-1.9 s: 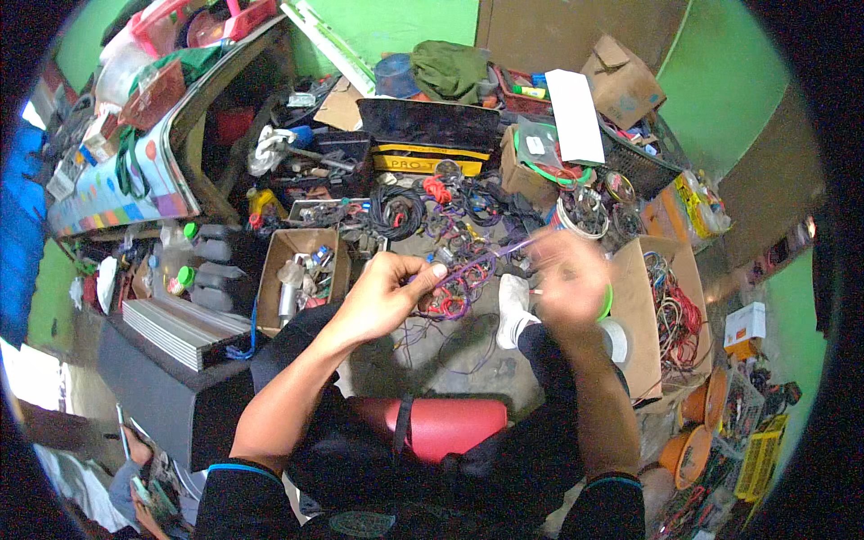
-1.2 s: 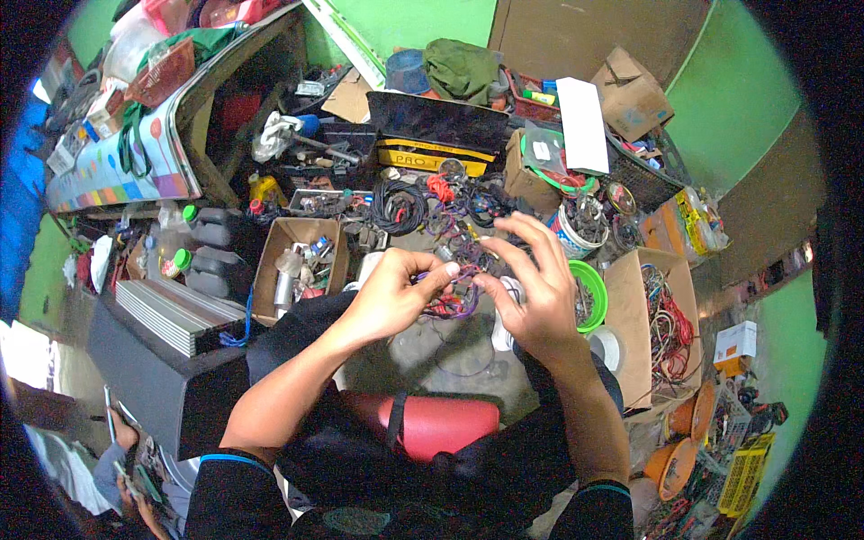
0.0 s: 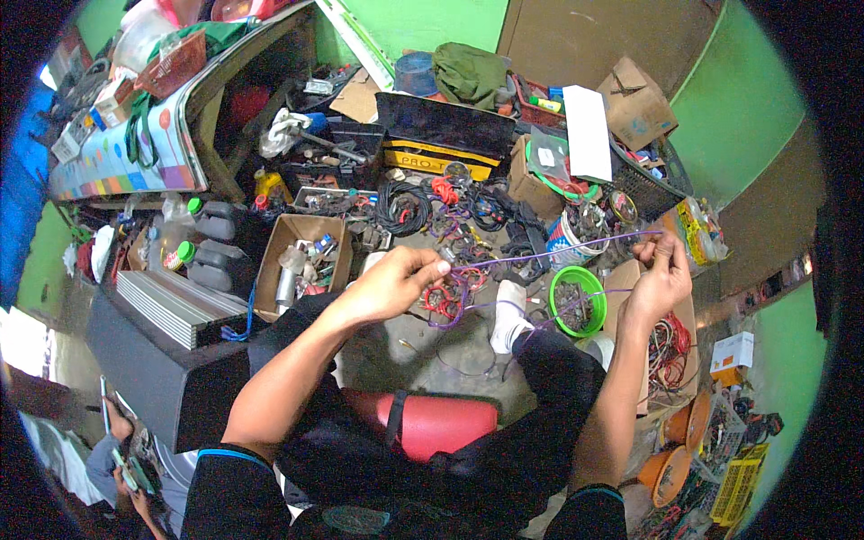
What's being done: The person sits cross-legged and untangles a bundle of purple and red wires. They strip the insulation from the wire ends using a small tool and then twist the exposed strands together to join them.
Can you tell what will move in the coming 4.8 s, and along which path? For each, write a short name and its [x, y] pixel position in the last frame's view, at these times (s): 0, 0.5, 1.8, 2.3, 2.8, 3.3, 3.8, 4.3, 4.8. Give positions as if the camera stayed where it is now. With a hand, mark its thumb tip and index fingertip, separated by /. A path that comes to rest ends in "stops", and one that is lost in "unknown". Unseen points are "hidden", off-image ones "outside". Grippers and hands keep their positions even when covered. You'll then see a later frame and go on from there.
purple wire bundle: [466, 278] [476, 292] [465, 283] [463, 279] [467, 294] [466, 290] [467, 296] [469, 285] [468, 299]
left hand: [447, 269]/[434, 283] [457, 274]/[438, 298] [448, 260]/[431, 290] [444, 258]/[430, 286] [460, 272]/[445, 297] [457, 267]/[442, 296] [456, 265]/[441, 294] [460, 268]/[446, 293] [464, 277]/[451, 301]
right hand: [653, 231]/[645, 226] [547, 258]/[543, 248] [567, 241]/[567, 240] [625, 238]/[620, 233] [474, 288]/[480, 262] [519, 258]/[529, 229] [490, 292]/[490, 275] [610, 236]/[625, 218] [494, 287]/[494, 282]

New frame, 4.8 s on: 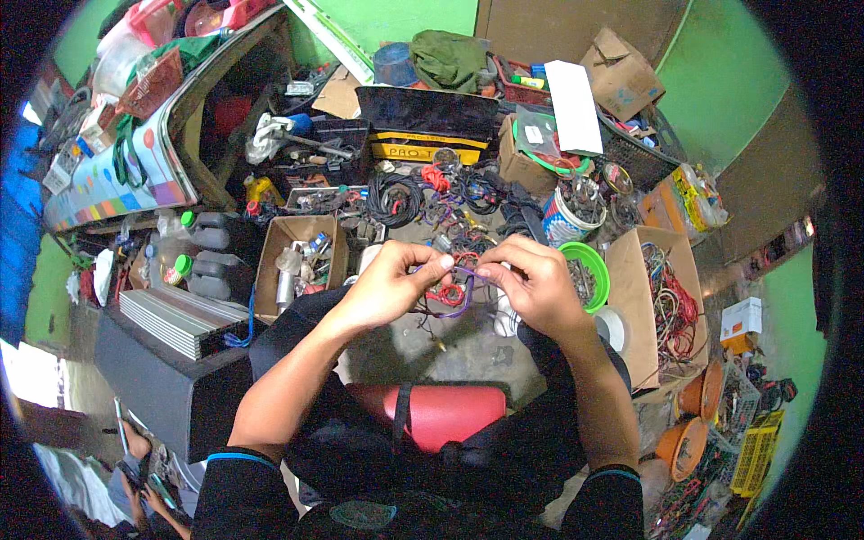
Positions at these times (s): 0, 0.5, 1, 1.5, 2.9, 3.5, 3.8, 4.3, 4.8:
purple wire bundle: [462, 283] [459, 259] [470, 276] [454, 256] [451, 276] [451, 299] [464, 299] [484, 276] [472, 257]
left hand: [456, 260]/[445, 287] [442, 247]/[436, 274] [450, 258]/[441, 281] [419, 220]/[430, 244] [446, 243]/[445, 254] [442, 243]/[448, 277] [462, 268]/[463, 296] [468, 263]/[457, 289] [432, 229]/[433, 262]
right hand: [488, 269]/[487, 264] [642, 201]/[645, 199] [539, 231]/[536, 230] [578, 215]/[581, 207] [478, 264]/[471, 247] [488, 278]/[504, 285] [507, 246]/[518, 264] [593, 220]/[589, 229] [611, 208]/[604, 200]

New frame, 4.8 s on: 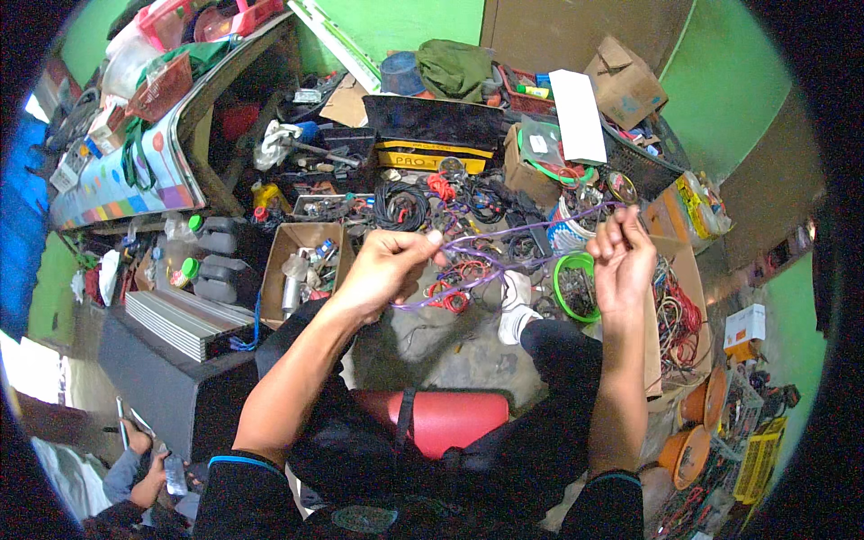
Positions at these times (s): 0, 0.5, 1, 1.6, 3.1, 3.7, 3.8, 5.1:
purple wire bundle: [475, 265] [466, 286] [458, 292] [459, 301] [455, 301] [452, 294] [454, 288] [458, 286]
left hand: [436, 237]/[437, 269] [450, 252]/[444, 278] [458, 256]/[448, 282] [468, 271]/[461, 285] [470, 272]/[459, 286] [459, 270]/[451, 283] [457, 267]/[448, 281] [460, 265]/[453, 272]
right hand: [612, 216]/[605, 209] [539, 249]/[540, 238] [479, 275]/[488, 243] [483, 288]/[478, 272] [483, 284]/[480, 261] [540, 249]/[537, 247] [562, 233]/[558, 234] [650, 211]/[658, 203]

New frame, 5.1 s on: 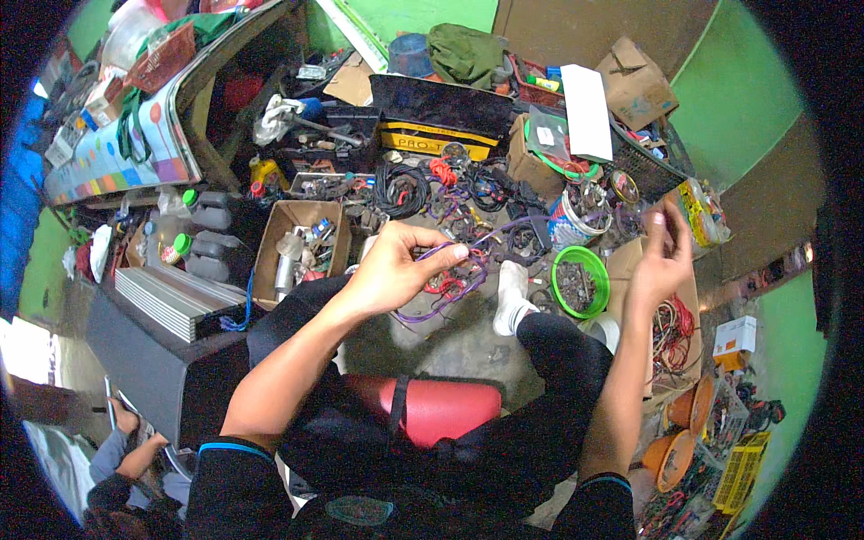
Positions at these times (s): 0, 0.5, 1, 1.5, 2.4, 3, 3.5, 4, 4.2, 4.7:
left hand: [466, 254]/[458, 260] [469, 264]/[459, 265] [464, 263]/[455, 266] [458, 257]/[451, 259] [467, 259]/[457, 267] [463, 261]/[453, 277] [446, 226]/[447, 267] [452, 232]/[456, 262] [447, 230]/[450, 252] [441, 221]/[441, 245]
right hand: [659, 213]/[667, 206] [659, 218]/[653, 217] [522, 255]/[525, 250] [574, 226]/[575, 227] [566, 228]/[578, 203] [660, 212]/[654, 214] [557, 226]/[557, 225] [496, 278]/[484, 273] [507, 278]/[495, 272] [496, 288]/[483, 280]

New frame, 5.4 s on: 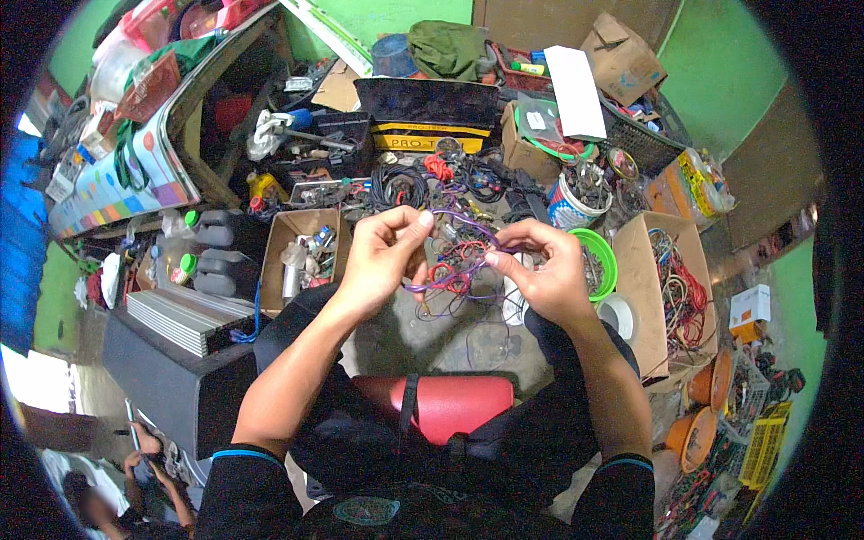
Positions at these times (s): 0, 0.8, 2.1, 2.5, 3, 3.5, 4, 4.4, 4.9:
purple wire bundle: [456, 256] [453, 255] [467, 254] [457, 238] [456, 235] [452, 249] [448, 278] [446, 267] [455, 278]
left hand: [435, 222]/[438, 246] [424, 211]/[430, 239] [429, 214]/[431, 244] [415, 206]/[419, 231] [408, 201]/[417, 223] [426, 215]/[428, 246] [452, 239]/[447, 246] [451, 241]/[449, 237] [461, 250]/[459, 241]
right hand: [492, 261]/[497, 243] [483, 254]/[481, 243] [504, 237]/[519, 232] [498, 245]/[505, 229] [523, 230]/[525, 222] [506, 246]/[511, 242] [476, 264]/[484, 263] [474, 266]/[469, 245] [478, 262]/[466, 244]

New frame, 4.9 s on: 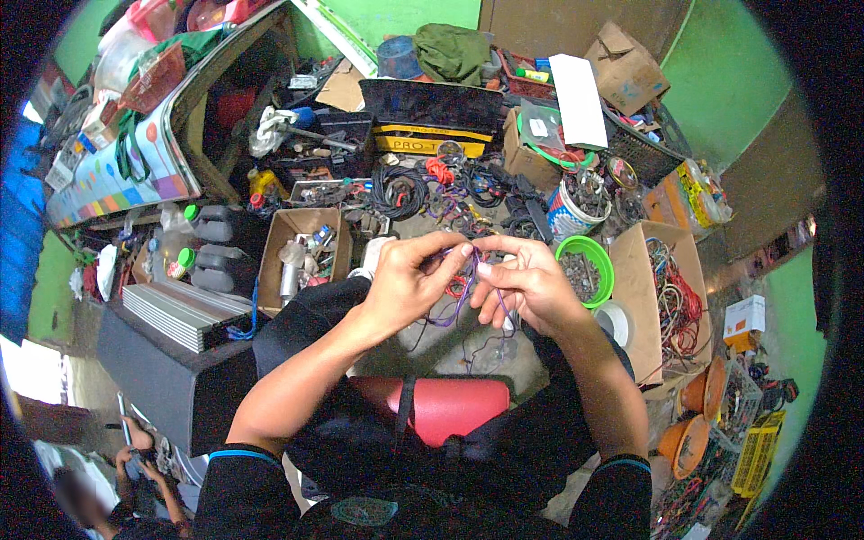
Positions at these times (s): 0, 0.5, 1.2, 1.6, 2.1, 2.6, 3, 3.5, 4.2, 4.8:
purple wire bundle: [459, 281] [457, 260] [449, 274] [453, 278] [441, 269] [450, 261] [455, 269] [455, 279] [457, 284] [451, 239]
left hand: [466, 254]/[463, 245] [435, 220]/[442, 245] [440, 221]/[449, 244] [434, 250]/[433, 261] [426, 229]/[434, 226] [428, 245]/[440, 239] [443, 229]/[447, 221] [459, 258]/[464, 250] [404, 260]/[410, 233] [371, 183]/[371, 173]
right hand: [482, 265]/[470, 248] [473, 260]/[492, 262] [498, 236]/[504, 213] [575, 231]/[570, 222] [597, 206]/[600, 202] [519, 245]/[523, 192] [482, 251]/[487, 241] [461, 272]/[463, 247] [500, 236]/[515, 259] [526, 219]/[540, 244]

